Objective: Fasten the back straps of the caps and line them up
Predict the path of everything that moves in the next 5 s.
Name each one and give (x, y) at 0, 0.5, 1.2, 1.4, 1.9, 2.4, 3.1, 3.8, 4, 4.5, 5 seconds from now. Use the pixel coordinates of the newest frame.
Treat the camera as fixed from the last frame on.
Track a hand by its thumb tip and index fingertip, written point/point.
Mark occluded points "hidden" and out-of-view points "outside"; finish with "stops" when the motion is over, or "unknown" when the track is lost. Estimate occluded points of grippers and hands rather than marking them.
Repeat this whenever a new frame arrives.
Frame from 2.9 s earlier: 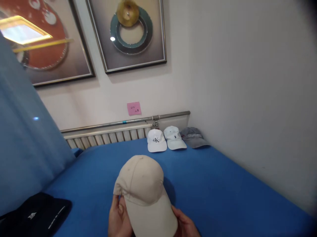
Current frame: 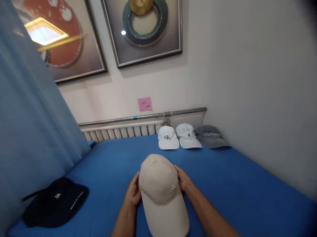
beige baseball cap: (162, 194) (160, 195) (161, 189) (161, 189) (159, 191) (153, 188) (155, 197) (138, 169) (139, 167) (140, 146) (149, 136)
left hand: (142, 172)/(146, 172) (141, 175)/(144, 173) (143, 176)/(145, 173) (145, 182)/(145, 176) (142, 182)/(142, 175) (140, 180)/(140, 175) (142, 184)/(142, 177) (125, 168)/(124, 165) (126, 165)/(126, 162) (127, 160)/(132, 157) (135, 159)/(138, 158)

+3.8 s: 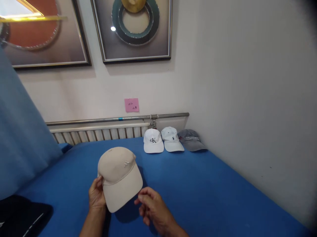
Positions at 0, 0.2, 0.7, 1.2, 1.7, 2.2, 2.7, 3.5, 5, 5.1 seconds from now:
beige baseball cap: (120, 176) (121, 175) (124, 151) (134, 139) (133, 142) stops
dark navy baseball cap: (24, 217) (24, 217) (24, 217) (24, 217) (24, 217) (24, 217) (24, 217) (26, 209) (128, 204) (131, 208)
left hand: (104, 177)/(104, 173) (106, 173)/(106, 169) (108, 166)/(115, 163) (118, 164)/(121, 163) (119, 165)/(121, 163) (120, 163)/(122, 162) (112, 167)/(112, 168) (38, 221)/(41, 206) unknown
right hand: (138, 193)/(139, 196) (139, 179)/(139, 185) (133, 157)/(135, 159) (136, 146)/(139, 148) (137, 148)/(136, 150) (138, 153)/(138, 151) (131, 172)/(130, 171) (137, 185)/(136, 184) (153, 197)/(145, 202) (158, 198)/(150, 202)

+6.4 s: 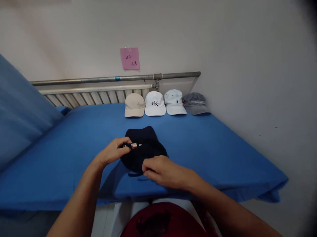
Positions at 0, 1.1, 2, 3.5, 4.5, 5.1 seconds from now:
dark navy baseball cap: (142, 151) (142, 138) stops
left hand: (130, 148)/(132, 149) (133, 130)/(134, 129) (134, 131)/(134, 131) (135, 132)/(134, 132) stops
right hand: (147, 174)/(147, 176) (140, 129)/(141, 132) stops

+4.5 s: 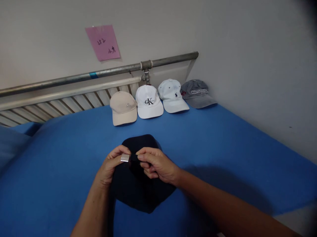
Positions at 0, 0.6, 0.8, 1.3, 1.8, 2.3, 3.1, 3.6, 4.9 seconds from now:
left hand: (127, 156)/(127, 154) (129, 155)/(129, 154) (128, 155)/(128, 153) (130, 156)/(130, 154) (131, 159)/(130, 156) (134, 160)/(132, 156) (126, 151)/(133, 153) (122, 163)/(128, 156) (134, 166)/(130, 165)
right hand: (137, 158)/(136, 158) (136, 159)/(136, 159) (135, 159)/(136, 160) (137, 160)/(138, 162) (137, 165)/(137, 157) (139, 164)/(140, 156) (136, 165)/(139, 159) (139, 165)/(139, 160) (135, 167)/(137, 158)

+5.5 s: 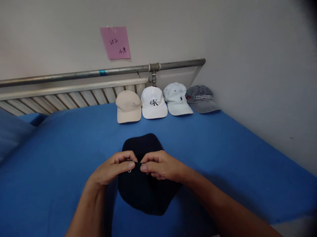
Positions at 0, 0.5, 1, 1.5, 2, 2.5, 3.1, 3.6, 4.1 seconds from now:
dark navy baseball cap: (147, 176) (147, 176) (144, 175) (143, 172) (142, 171) (143, 172) (142, 169) (144, 175) (144, 175)
left hand: (135, 163)/(136, 165) (132, 156)/(128, 158) (132, 168)/(128, 159) (132, 163)/(127, 161) (135, 163)/(130, 163) (135, 163)/(128, 168) (132, 165)/(133, 154) (135, 170)/(138, 160) (135, 169)/(138, 166)
right hand: (138, 169)/(143, 168) (141, 161)/(144, 165) (144, 170)/(140, 163) (143, 165)/(140, 161) (144, 163)/(141, 161) (143, 163)/(143, 163) (145, 157)/(139, 152) (146, 161)/(144, 163) (143, 165)/(139, 166)

